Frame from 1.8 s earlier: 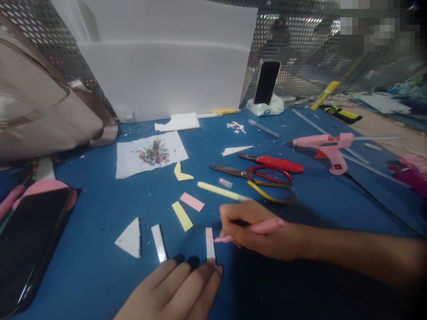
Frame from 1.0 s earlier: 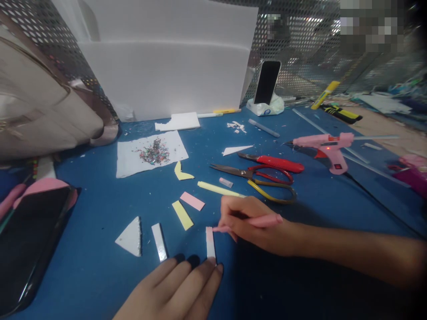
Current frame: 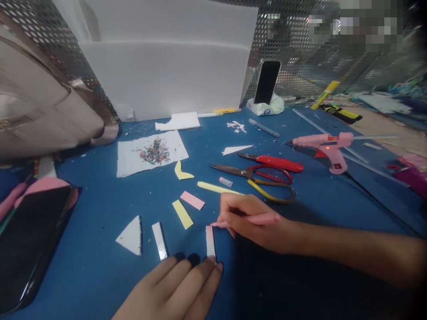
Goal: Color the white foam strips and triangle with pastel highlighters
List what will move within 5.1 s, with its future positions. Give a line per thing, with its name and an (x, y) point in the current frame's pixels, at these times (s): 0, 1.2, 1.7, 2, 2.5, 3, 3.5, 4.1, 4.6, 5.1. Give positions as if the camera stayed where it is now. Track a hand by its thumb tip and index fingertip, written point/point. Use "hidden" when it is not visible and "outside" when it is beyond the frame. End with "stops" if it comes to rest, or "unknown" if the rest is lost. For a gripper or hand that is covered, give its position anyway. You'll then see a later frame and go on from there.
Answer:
pink highlighter: (248, 220) (247, 225) (248, 226) (247, 228) (246, 227) (249, 230) (252, 227) (258, 221) (248, 219) (250, 218)
left hand: (196, 288)/(221, 269) (197, 287)/(222, 268) (197, 287)/(222, 268) (198, 289)/(220, 269) (197, 289)/(221, 270) (198, 289)/(221, 270) (206, 301)/(222, 275) (197, 299)/(216, 276) (200, 301)/(220, 272) (199, 293)/(220, 269)
right hand: (219, 216)/(234, 229) (218, 229)/(226, 232) (217, 233)/(224, 232) (218, 237)/(225, 235) (217, 238)/(223, 235) (217, 245)/(226, 243) (222, 237)/(223, 237) (235, 215)/(229, 241) (226, 213)/(240, 225) (223, 214)/(229, 228)

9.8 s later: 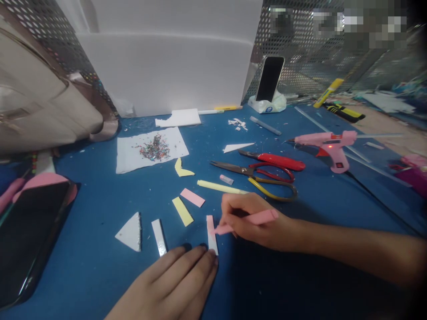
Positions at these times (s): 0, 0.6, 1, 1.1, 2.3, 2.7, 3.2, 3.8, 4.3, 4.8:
pink highlighter: (248, 221) (248, 221) (248, 220) (248, 220) (252, 228) (256, 239) stops
left hand: (204, 294)/(220, 268) (202, 293)/(220, 267) (204, 293)/(222, 268) (204, 290)/(222, 268) (199, 295)/(218, 268) (197, 293)/(217, 267) (197, 297)/(218, 270) (198, 294)/(219, 268) (197, 293)/(217, 268) (193, 294)/(217, 270)
right hand: (223, 218)/(235, 228) (222, 217)/(231, 225) (223, 216)/(235, 226) (224, 211)/(235, 224) (229, 226)/(243, 237) (229, 238)/(245, 246) (230, 237)/(246, 245) (229, 234)/(245, 243) stops

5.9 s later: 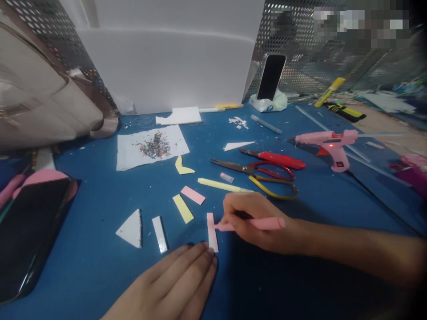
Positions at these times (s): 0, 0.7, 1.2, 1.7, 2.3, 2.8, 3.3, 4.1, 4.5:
pink highlighter: (252, 224) (249, 218) (251, 226) (251, 225) (255, 235) (253, 227) (255, 229) (251, 221) (252, 223)
right hand: (229, 216)/(236, 226) (223, 213)/(232, 221) (225, 224)/(235, 232) (226, 224)/(236, 231) (228, 234)/(240, 243) (228, 225)/(240, 235) (228, 227)/(237, 238) (223, 219)/(233, 230) (224, 218)/(234, 232)

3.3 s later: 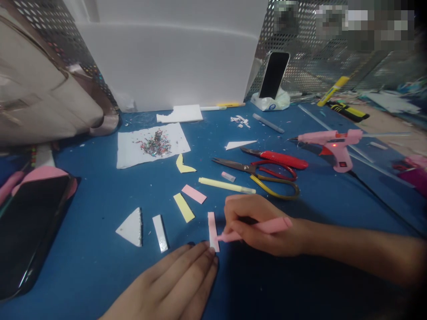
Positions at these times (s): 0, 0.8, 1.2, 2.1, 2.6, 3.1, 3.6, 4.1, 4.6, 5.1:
pink highlighter: (257, 229) (253, 222) (254, 223) (252, 215) (251, 213) (250, 211) (249, 210) (251, 209) (250, 214) (248, 212)
right hand: (230, 227)/(238, 238) (224, 219)/(234, 230) (225, 217)/(236, 232) (224, 206)/(235, 224) (225, 204)/(234, 222) (224, 202)/(233, 217) (225, 200)/(235, 215) (226, 199)/(237, 215) (223, 207)/(237, 222) (224, 205)/(230, 218)

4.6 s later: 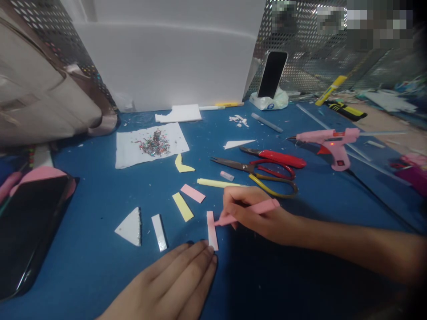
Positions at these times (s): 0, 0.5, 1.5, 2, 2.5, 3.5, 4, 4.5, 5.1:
pink highlighter: (249, 212) (247, 210) (251, 221) (252, 223) (253, 221) (251, 224) (248, 222) (250, 221) (249, 215)
left hand: (194, 285)/(219, 263) (193, 286)/(220, 264) (195, 284)/(219, 261) (195, 287)/(219, 264) (196, 286)/(219, 264) (199, 279)/(216, 256) (198, 277)/(215, 254) stops
right hand: (222, 206)/(236, 221) (223, 203)/(229, 216) (222, 218)/(238, 232) (223, 223)/(237, 234) (223, 224)/(235, 236) (224, 225)/(233, 232) (222, 223)/(232, 229) (220, 221)/(234, 229) (221, 216)/(230, 226)

